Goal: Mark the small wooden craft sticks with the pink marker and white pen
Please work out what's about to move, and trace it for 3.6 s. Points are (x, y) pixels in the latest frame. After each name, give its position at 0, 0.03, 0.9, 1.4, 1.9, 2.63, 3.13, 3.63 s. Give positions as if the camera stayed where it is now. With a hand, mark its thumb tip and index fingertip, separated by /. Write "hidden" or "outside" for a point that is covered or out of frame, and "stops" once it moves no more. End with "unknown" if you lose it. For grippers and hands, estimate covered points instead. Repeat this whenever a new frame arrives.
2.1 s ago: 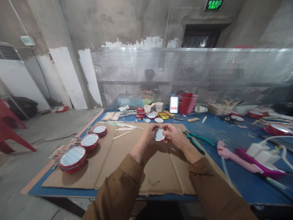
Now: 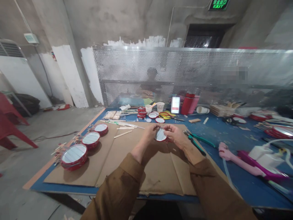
small red-rimmed white disc: (160, 134) (160, 134) (160, 132) (132, 141) stops
left hand: (160, 128)/(162, 129) (160, 128)/(162, 129) (157, 126)/(158, 126) (149, 121)/(152, 122) (161, 129)/(159, 135) (163, 132)/(159, 136) (163, 132)/(158, 136) (160, 132)/(158, 136)
right hand: (162, 133)/(163, 129) (162, 133)/(163, 129) (164, 129)/(164, 127) (148, 136)/(146, 138) (147, 137)/(145, 136) (150, 136)/(148, 142) (151, 136)/(148, 137) (150, 136)/(147, 137)

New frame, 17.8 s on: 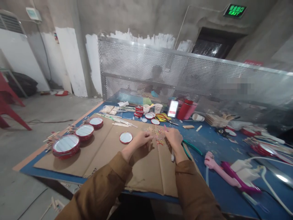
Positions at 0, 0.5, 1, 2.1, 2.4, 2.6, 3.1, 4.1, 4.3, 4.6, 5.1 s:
pink marker: (164, 131) (167, 126) (164, 138) stops
right hand: (163, 129)/(166, 132) (166, 129)/(166, 123) (160, 133)/(160, 134) (157, 134)/(156, 136) stops

